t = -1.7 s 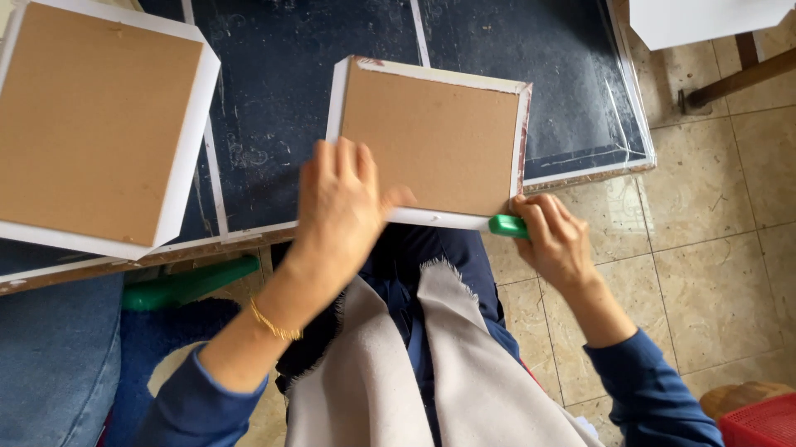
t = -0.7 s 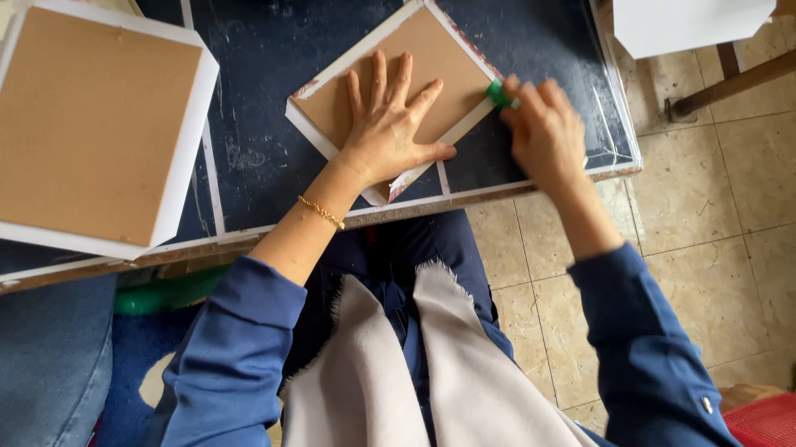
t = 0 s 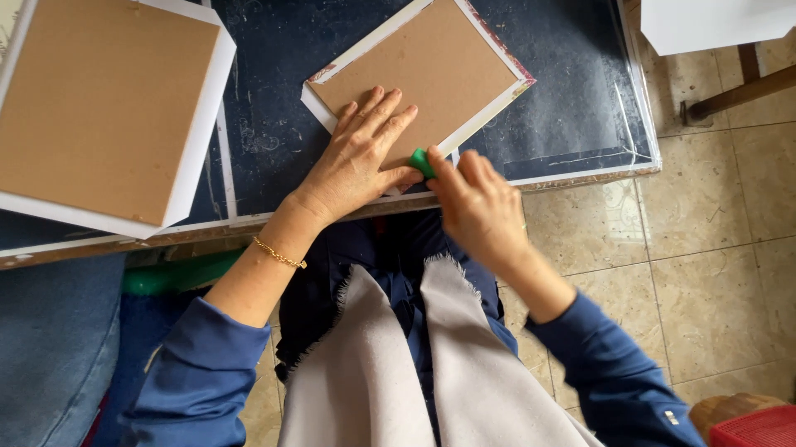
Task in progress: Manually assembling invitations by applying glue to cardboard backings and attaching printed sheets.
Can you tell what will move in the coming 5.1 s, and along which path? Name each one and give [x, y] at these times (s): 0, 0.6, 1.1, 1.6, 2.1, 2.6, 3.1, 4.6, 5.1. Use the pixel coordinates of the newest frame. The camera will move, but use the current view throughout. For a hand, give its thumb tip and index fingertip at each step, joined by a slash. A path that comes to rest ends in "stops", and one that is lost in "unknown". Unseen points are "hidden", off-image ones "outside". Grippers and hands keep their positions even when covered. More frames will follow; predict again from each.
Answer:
green plastic smoothing tool: [425, 165] [427, 205] [516, 170] [507, 166] [496, 216] [575, 87] [498, 125] [432, 289] [344, 74]
cardboard-backed floral invitation: [417, 84] [429, 93] [432, 116] [430, 113] [438, 119] [409, 74] [407, 85] [415, 74] [405, 150]
left hand: [424, 178]/[416, 110] [344, 75]/[360, 59] [372, 190]/[381, 162] [366, 182]/[385, 157] [439, 199]/[440, 196] [471, 157]/[467, 95] [470, 146]/[466, 91] [339, 118]/[265, 40] [343, 223]/[315, 130]
right hand: [440, 173]/[437, 145] [423, 219]/[426, 187] [511, 175]/[519, 162] [524, 179]/[510, 158] [507, 210]/[510, 208] [551, 111]/[566, 87] [518, 124]/[519, 98] [437, 293]/[411, 268] [371, 90]/[358, 68]

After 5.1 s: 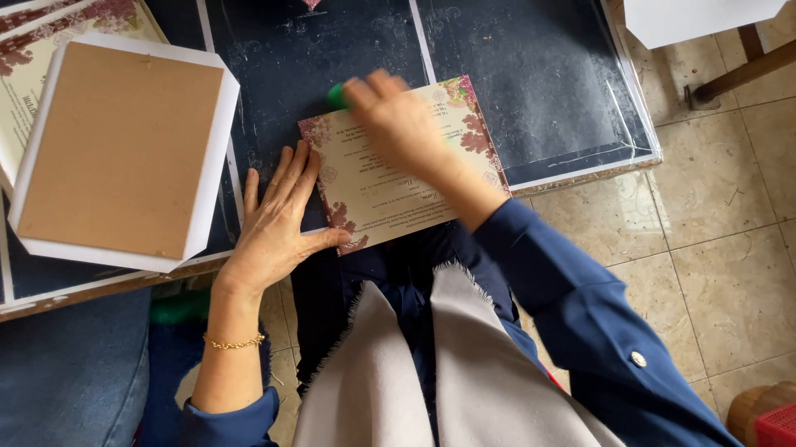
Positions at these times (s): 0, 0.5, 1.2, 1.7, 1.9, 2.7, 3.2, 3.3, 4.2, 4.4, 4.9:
green plastic smoothing tool: [341, 97] [490, 165] [566, 77] [571, 78] [568, 82] [482, 91] [417, 191] [422, 190] [498, 238] [511, 211] [567, 105]
cardboard-backed floral invitation: [404, 164] [400, 165] [414, 83] hidden hidden hidden hidden hidden hidden hidden hidden
cardboard-backed floral invitation: [122, 151] [122, 151] [122, 151] [121, 147] [190, 146] [391, 121] [383, 112] [383, 117] [426, 147] [417, 144] [399, 109]
left hand: [350, 239]/[317, 153] [352, 245]/[326, 156] [346, 66]/[339, 87] [232, 145]/[199, 127] [275, 137]/[272, 123] [469, 140]/[445, 73] [426, 202]/[399, 140] [423, 205]/[395, 143] [432, 231]/[433, 206] [434, 232]/[435, 215] [476, 172]/[455, 106]
right hand: [367, 110]/[353, 91] [503, 168]/[493, 152] [569, 89]/[573, 72] [572, 87]/[578, 72] [570, 91]/[577, 74] [491, 108]/[484, 83] [453, 192]/[429, 164] [446, 201]/[426, 172] [502, 226]/[495, 211] [497, 217]/[502, 205] [557, 120]/[559, 101]

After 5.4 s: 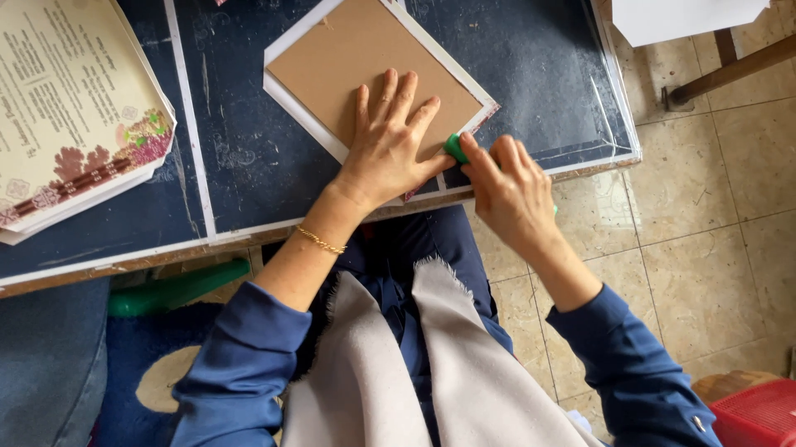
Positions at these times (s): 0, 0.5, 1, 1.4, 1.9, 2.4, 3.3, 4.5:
green plastic smoothing tool: [459, 150] [461, 126] [411, 214] [523, 203] [540, 109] [512, 80] [416, 155] [489, 190]
cardboard-backed floral invitation: [377, 89] [372, 94] [387, 89] [418, 151] [406, 124] [398, 102] [403, 111] [423, 122]
left hand: [450, 160]/[435, 99] [414, 180]/[410, 135] [326, 70]/[329, 36] [423, 222]/[422, 191] [452, 193]/[452, 118] [454, 161]/[440, 89] [371, 153]/[401, 138] [364, 197]/[372, 174]
right hand: [470, 159]/[469, 128] [462, 151]/[460, 125] [405, 227]/[411, 189] [509, 203]/[515, 191] [526, 133]/[545, 108] [517, 106]/[512, 81] [443, 177]/[436, 141] [509, 204]/[493, 176]

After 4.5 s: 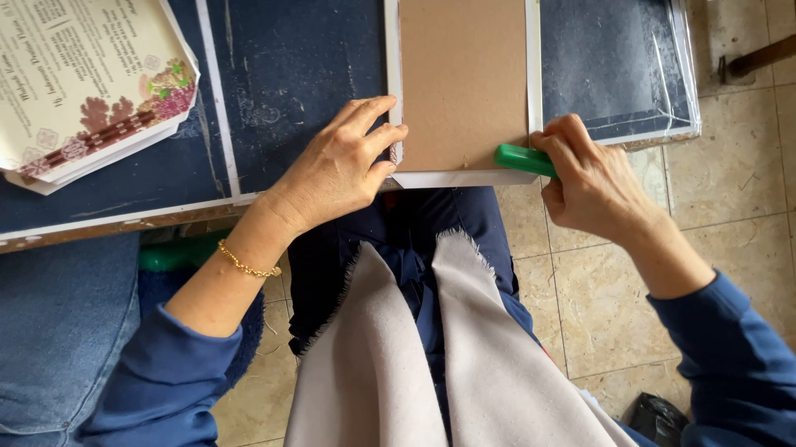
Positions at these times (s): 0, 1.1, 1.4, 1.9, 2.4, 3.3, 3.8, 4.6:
green plastic smoothing tool: [527, 160] [568, 70] [541, 67] [452, 126] [398, 130] [297, 139] [481, 94] outside
cardboard-backed floral invitation: [463, 81] [433, 21] [431, 19] [434, 19] [438, 18] [390, 81] [382, 91] [397, 90]
left hand: [394, 162]/[404, 137] [488, 119]/[478, 48] [487, 119]/[478, 49] [442, 137]/[448, 81] [490, 102]/[485, 72] [342, 194]/[276, 104] [345, 213]/[299, 113] [352, 207]/[315, 112]
right hand: [548, 177]/[534, 145] [574, 92]/[580, 56] [543, 99]/[547, 61] [476, 144]/[472, 105] [404, 208]/[404, 195] [351, 160]/[307, 117] [493, 100]/[481, 74] outside

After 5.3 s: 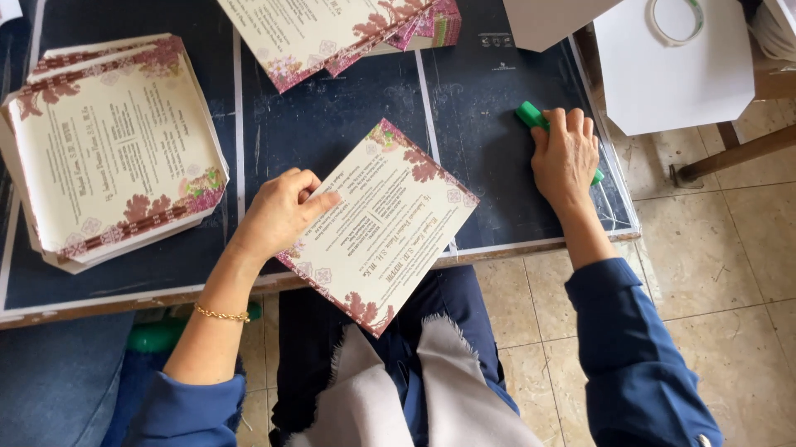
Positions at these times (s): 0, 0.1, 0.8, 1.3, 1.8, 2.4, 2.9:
green plastic smoothing tool: [541, 123] [539, 123] [534, 121] [533, 120] [545, 149] [550, 171] [463, 186]
cardboard-backed floral invitation: [118, 151] [118, 151] [116, 153] [88, 158] [400, 223] [403, 188] [391, 179]
left hand: [343, 206]/[321, 201] [331, 185]/[321, 198] [207, 128]/[176, 124] [147, 145]/[147, 156] [322, 153]/[322, 159] [438, 227]/[430, 227] [444, 223]/[432, 178]
right hand: [533, 133]/[548, 120] [532, 132]/[547, 120] [535, 130]/[545, 120] [535, 129]/[545, 120] [556, 167]/[551, 139] [557, 190]/[557, 164] [474, 205]/[471, 182]

